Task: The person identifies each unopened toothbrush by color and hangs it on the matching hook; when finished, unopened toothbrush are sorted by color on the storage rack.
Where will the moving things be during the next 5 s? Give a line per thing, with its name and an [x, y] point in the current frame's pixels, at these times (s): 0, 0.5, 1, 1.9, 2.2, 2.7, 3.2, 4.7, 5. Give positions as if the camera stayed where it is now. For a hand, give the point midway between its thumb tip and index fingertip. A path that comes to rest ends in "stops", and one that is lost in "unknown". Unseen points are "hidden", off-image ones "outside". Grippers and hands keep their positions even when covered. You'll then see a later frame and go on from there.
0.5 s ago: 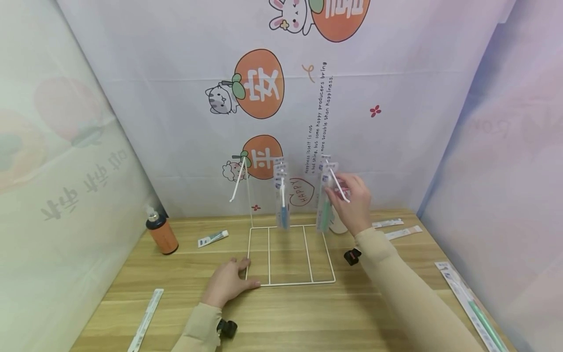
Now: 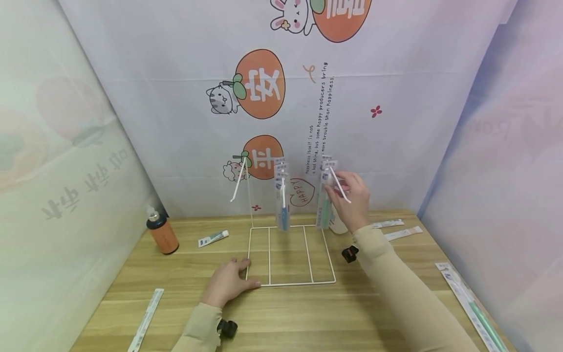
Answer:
packaged green toothbrush: [472, 308] [472, 308] [472, 308] [472, 308] [472, 308] [469, 305] [470, 306] [445, 281] [412, 257]
right hand: [335, 179] [334, 181] [336, 185] [448, 250] [457, 266] [455, 276] [457, 277] [435, 248] [409, 228]

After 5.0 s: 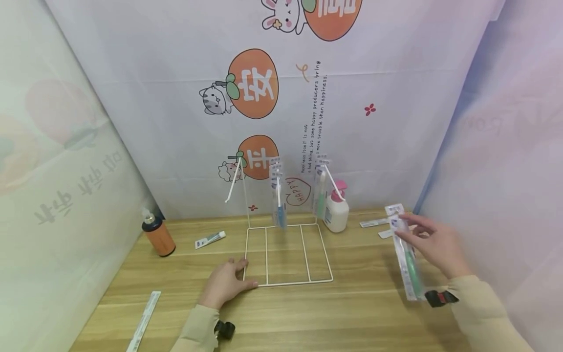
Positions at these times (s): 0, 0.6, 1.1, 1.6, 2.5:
packaged green toothbrush: [406, 254] [362, 233] [346, 236] [331, 220] [323, 197]
right hand: [404, 225] [370, 211] [354, 216] [339, 200] [332, 184]

